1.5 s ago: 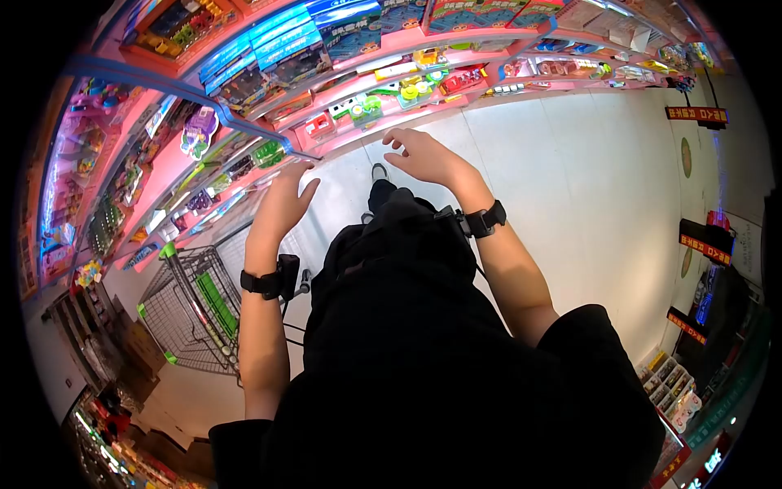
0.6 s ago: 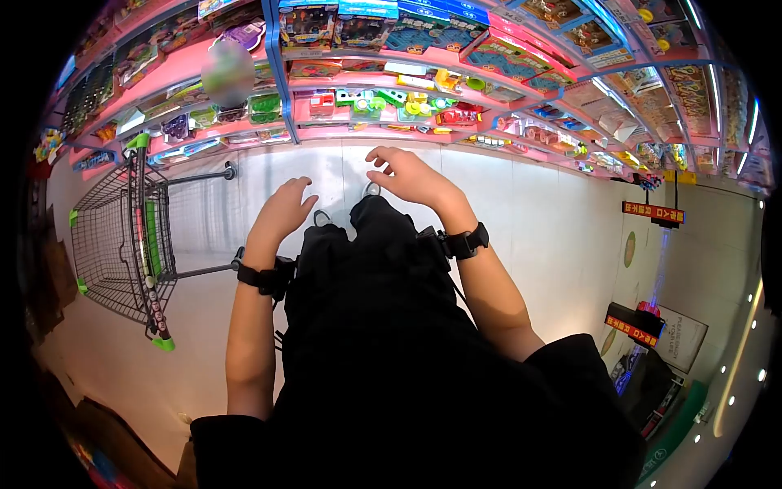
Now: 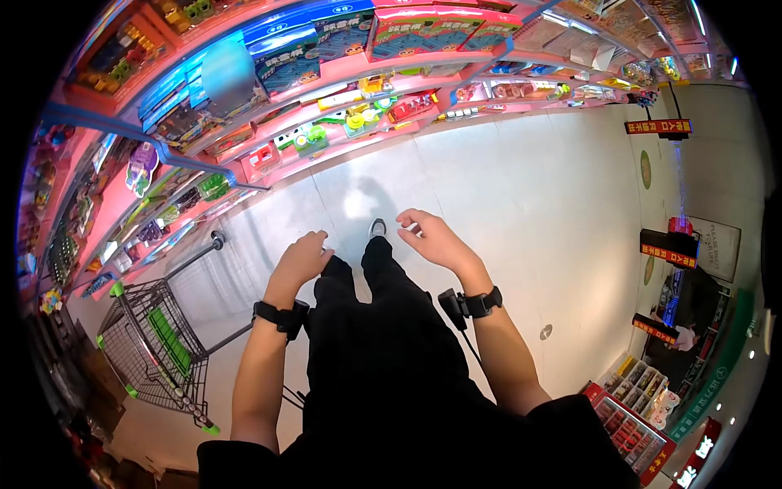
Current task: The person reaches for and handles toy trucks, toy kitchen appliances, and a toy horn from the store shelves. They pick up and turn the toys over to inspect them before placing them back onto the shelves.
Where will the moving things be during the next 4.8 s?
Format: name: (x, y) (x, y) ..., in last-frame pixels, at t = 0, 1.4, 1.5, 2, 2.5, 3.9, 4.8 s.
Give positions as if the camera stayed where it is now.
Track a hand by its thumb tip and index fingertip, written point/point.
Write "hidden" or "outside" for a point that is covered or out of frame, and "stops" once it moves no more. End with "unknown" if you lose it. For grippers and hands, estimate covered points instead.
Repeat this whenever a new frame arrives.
left hand: (331, 252)/(324, 239) (349, 191)/(349, 191) (341, 186)/(341, 186) (304, 187)/(305, 184) (287, 184)/(281, 180) (291, 186)/(282, 181) (294, 191)/(287, 186)
right hand: (401, 233)/(400, 222) (347, 180)/(347, 174) (342, 174)/(341, 167) (293, 177)/(290, 169) (285, 178)/(278, 171) (288, 134)/(280, 114) (294, 119)/(287, 104)

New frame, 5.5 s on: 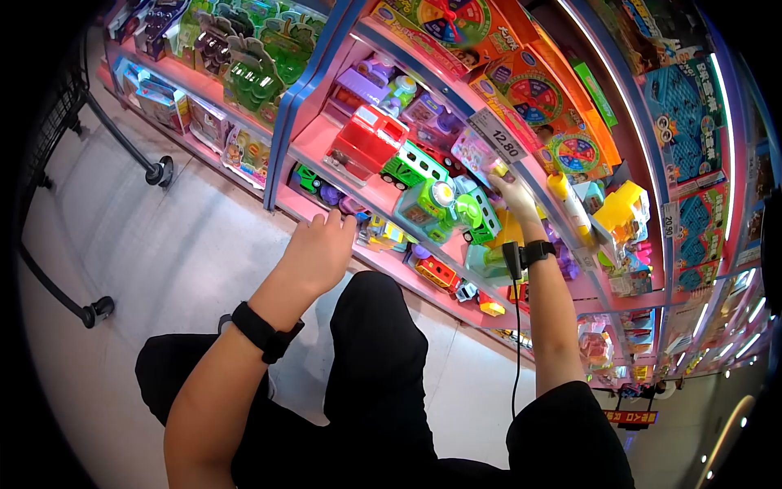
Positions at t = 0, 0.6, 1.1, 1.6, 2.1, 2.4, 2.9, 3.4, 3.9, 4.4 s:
red toy kitchen appliance: (367, 143) (367, 143) (367, 143) (367, 143) (356, 136) (347, 128) (368, 152) (395, 174) (416, 178) (392, 154)
left hand: (343, 250)/(343, 228) (344, 261)/(347, 231) (342, 261)/(343, 233) (342, 267)/(337, 243) (341, 264)/(333, 245) (341, 270)/(335, 244) (320, 140)/(341, 161) (371, 158)/(357, 146) (419, 223)/(379, 151) (378, 289)/(363, 251)
right hand: (488, 178)/(494, 174) (443, 189)/(444, 177) (441, 217)/(447, 183) (392, 166)/(414, 117) (363, 149)/(384, 104) (350, 145)/(379, 104) (403, 159)/(415, 135) (419, 212)/(429, 154) (467, 172)/(462, 147) (410, 141)/(432, 118)

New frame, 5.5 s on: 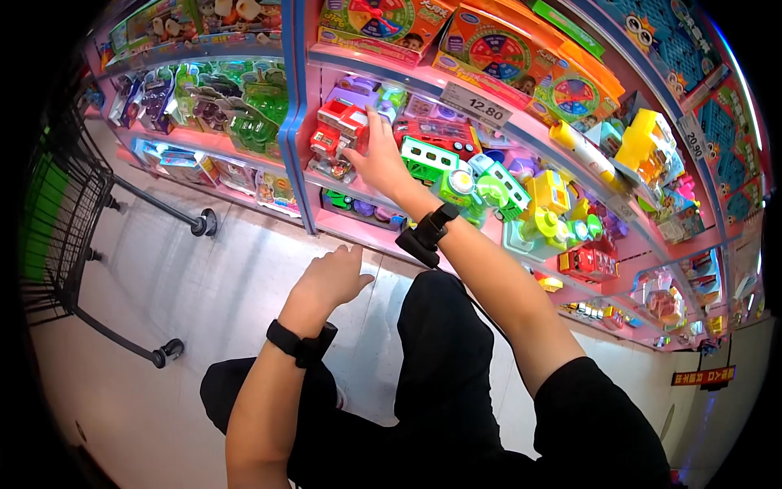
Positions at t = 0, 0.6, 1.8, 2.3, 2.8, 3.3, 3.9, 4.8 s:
green and white toy truck: (502, 185) (502, 185) (502, 185) (504, 184) (491, 177) (512, 174) (474, 222) (433, 221)
left hand: (367, 280)/(352, 258) (370, 272)/(356, 243) (381, 270)/(374, 240) (393, 271)/(386, 239) (390, 269)/(382, 236) (387, 263)/(381, 230) (436, 238)/(419, 166) (407, 207)/(399, 188)
right hand: (346, 151)/(369, 106) (459, 228)/(457, 213) (460, 213)/(488, 176) (503, 210)/(512, 183) (496, 192)/(507, 173) (517, 181)/(542, 169) (486, 252)/(504, 210) (474, 241)/(487, 204)

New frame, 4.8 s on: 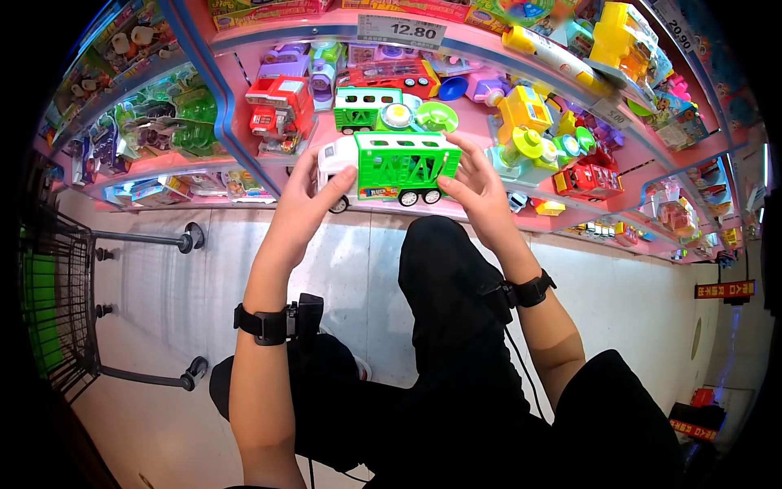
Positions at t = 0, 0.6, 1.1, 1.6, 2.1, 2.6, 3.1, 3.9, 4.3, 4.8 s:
green and white toy truck: (391, 170) (381, 165) (334, 139) (294, 155) (303, 156) (296, 156) (305, 150) (364, 131) (379, 132) (362, 142)
green and white toy truck: (371, 108) (371, 108) (371, 108) (371, 108) (382, 107) (368, 78) (383, 133) (410, 148) (414, 150) (394, 161)
green toy blender set: (418, 120) (418, 120) (427, 130) (437, 137) (446, 134) stops
left hand: (348, 163)/(341, 145) (360, 193)/(339, 148) (311, 153)/(290, 132) (313, 160)/(275, 140) (318, 164)/(278, 147) (309, 164)/(271, 153) (310, 158)/(268, 150) (378, 160)/(336, 121) (393, 161)/(356, 116) (380, 162)/(338, 126)
right hand: (439, 181)/(447, 136) (436, 150)/(435, 122) (422, 124)/(428, 92) (447, 146)/(448, 108) (400, 117)/(397, 82) (372, 95)/(394, 72) (395, 128)/(405, 124) (439, 145)/(418, 140) (424, 165)/(420, 141) (408, 164)/(407, 154)

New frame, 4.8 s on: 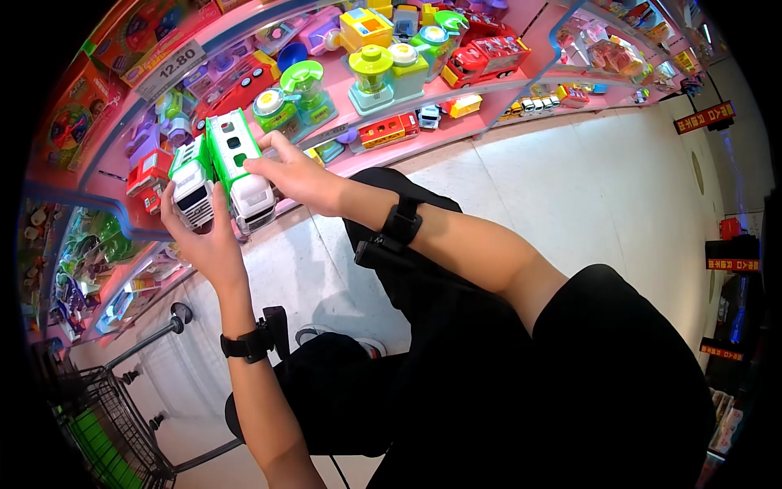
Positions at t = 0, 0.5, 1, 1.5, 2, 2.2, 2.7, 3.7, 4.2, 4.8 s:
green and white toy truck: (192, 181) (171, 193) (170, 202) (176, 193) (188, 181) (198, 179) (192, 193) (182, 205) stops
green and white toy truck: (240, 169) (232, 189) (188, 208) (172, 193) (169, 177) (175, 180) (177, 205) (170, 222) (168, 238) (181, 225)
left hand: (216, 184)/(173, 181) (183, 195)/(153, 187) (181, 203)/(156, 196) (195, 198)/(165, 188) (190, 193)/(181, 192) (195, 188)/(186, 186) (192, 201)/(200, 210) (198, 203)/(192, 219) (197, 214)/(191, 227) (201, 208)/(192, 222)
right hand: (247, 165)/(253, 153) (260, 171)/(264, 165) (229, 171)/(233, 170) (211, 163)/(214, 157) (205, 172)/(223, 141) (206, 169)/(219, 146) (213, 190)/(225, 156) (217, 125)/(194, 102) (223, 126)/(190, 107) (220, 130)/(182, 102)

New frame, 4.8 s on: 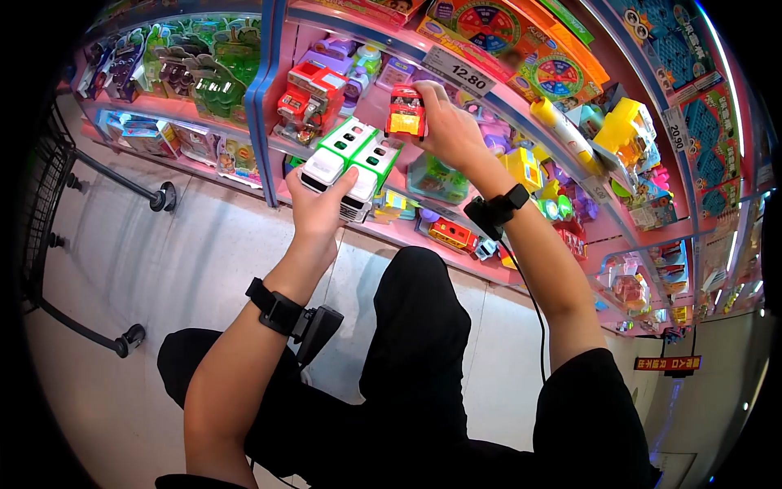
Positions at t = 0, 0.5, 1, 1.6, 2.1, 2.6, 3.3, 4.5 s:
green and white toy truck: (336, 154) (344, 152) (362, 142) (355, 138) (381, 138) (383, 120) (389, 113) (452, 139)
green and white toy truck: (368, 175) (368, 180) (385, 166) (383, 161) (390, 164) (398, 143) (407, 137) (471, 155)
red toy truck with yellow bumper: (407, 112) (401, 137) (427, 135) (456, 138) (492, 189) (489, 240) (498, 244) (503, 267)
left hand: (358, 172)/(320, 165) (360, 170)/(323, 160) (375, 157)/(332, 146) (359, 153)/(323, 144) (377, 148)/(355, 136) (382, 128)/(360, 118) (374, 143)/(355, 117) (490, 224)/(488, 211)
right hand: (409, 136)/(415, 86) (411, 160)/(408, 120) (427, 163)/(442, 125) (446, 168)/(456, 134) (471, 224)/(525, 199) (481, 276)/(537, 254) (496, 278)/(551, 257) (496, 327)/(519, 273)

